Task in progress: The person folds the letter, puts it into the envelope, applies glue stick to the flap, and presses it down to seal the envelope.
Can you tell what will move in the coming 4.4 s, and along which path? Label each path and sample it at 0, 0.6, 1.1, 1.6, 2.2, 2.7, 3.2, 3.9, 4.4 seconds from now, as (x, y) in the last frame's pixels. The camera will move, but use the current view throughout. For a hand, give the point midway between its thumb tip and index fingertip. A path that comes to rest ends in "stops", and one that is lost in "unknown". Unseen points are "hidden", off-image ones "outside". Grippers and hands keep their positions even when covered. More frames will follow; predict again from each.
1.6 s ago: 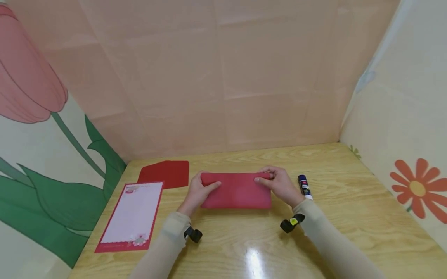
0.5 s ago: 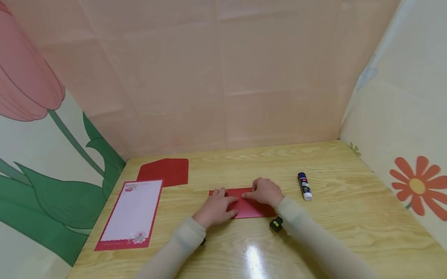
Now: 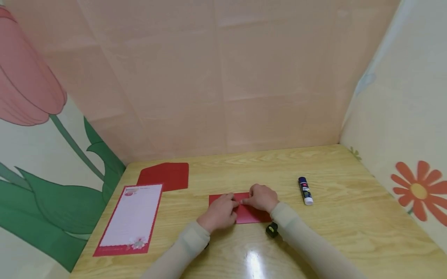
red envelope: (242, 209) (244, 208) (239, 213) (242, 210) (238, 208) (240, 190) (242, 177) (247, 173) (254, 173)
left hand: (245, 210) (235, 212) (231, 202) (222, 208) (220, 209) (216, 208) (210, 209) (173, 206) (129, 217)
right hand: (255, 202) (262, 199) (262, 202) (261, 220) (259, 220) (259, 203) (261, 188) (263, 183) (266, 186)

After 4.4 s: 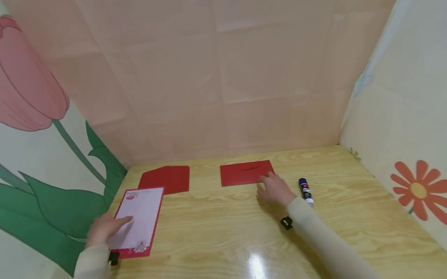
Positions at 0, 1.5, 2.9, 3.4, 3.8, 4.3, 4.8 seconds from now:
pink-bordered letter paper: (137, 220) (140, 223) (221, 198) (233, 200) (234, 200) (229, 216) (228, 211)
left hand: (131, 220) (125, 222) (207, 196) (217, 197) (218, 192) (218, 197) (209, 186)
right hand: (266, 187) (270, 195) (256, 190) (264, 192) (264, 192) (264, 204) (261, 197)

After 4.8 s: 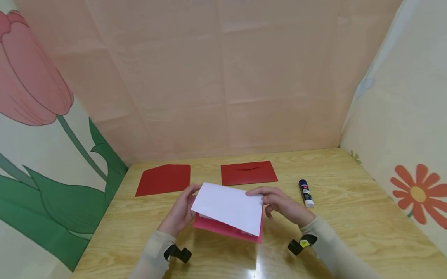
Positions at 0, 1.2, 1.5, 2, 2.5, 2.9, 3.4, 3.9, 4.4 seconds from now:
pink-bordered letter paper: (228, 209) (234, 210) (236, 211) (238, 213) (241, 215) (243, 217) (245, 222) (244, 233) (247, 231)
left hand: (210, 185) (231, 192) (231, 190) (232, 191) (234, 193) (234, 196) (229, 193) (247, 199) (240, 198)
right hand: (262, 196) (255, 189) (255, 189) (256, 190) (259, 191) (264, 185) (259, 190) (243, 204) (241, 206)

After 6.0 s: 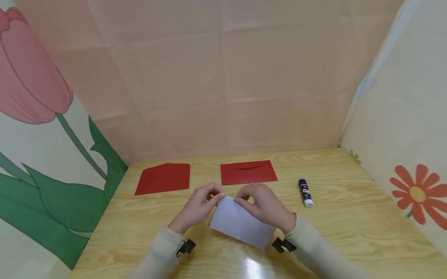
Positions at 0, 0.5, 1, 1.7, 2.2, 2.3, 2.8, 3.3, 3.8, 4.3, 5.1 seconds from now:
pink-bordered letter paper: (243, 223) (237, 218) (205, 194) (234, 216) (240, 187) (240, 187) (237, 191) (237, 197) (241, 205) (241, 199) (241, 203)
left hand: (233, 197) (224, 190) (190, 177) (223, 187) (231, 197) (231, 197) (227, 192) (227, 194) (228, 195) (231, 194) (233, 201)
right hand: (243, 203) (249, 202) (266, 200) (247, 206) (261, 182) (261, 182) (260, 188) (263, 192) (267, 190) (264, 185) (261, 188)

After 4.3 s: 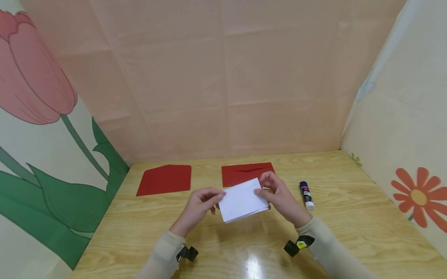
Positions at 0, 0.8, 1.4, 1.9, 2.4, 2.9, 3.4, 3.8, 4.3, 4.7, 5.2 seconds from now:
pink-bordered letter paper: (242, 200) (242, 205) (238, 221) (238, 229) (235, 223) (238, 217) (239, 218) (238, 217) (240, 226) (244, 236) (242, 226)
left hand: (232, 196) (234, 202) (243, 206) (243, 203) (238, 196) (238, 195) (239, 198) (239, 199) (244, 206) (251, 214) (248, 208)
right hand: (265, 186) (262, 190) (252, 202) (249, 208) (250, 204) (254, 201) (255, 200) (255, 200) (253, 201) (250, 208) (254, 200)

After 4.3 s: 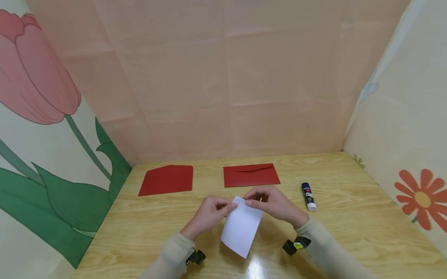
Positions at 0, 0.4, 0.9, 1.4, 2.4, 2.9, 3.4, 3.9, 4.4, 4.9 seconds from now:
pink-bordered letter paper: (242, 226) (245, 236) (244, 227) (245, 232) (246, 225) (247, 220) (246, 212) (240, 202) (239, 200) (246, 202)
left hand: (246, 207) (253, 214) (250, 209) (251, 213) (248, 211) (245, 210) (239, 204) (231, 198) (232, 200) (208, 189)
right hand: (254, 202) (252, 208) (256, 201) (254, 205) (256, 205) (257, 203) (260, 200) (266, 198) stops

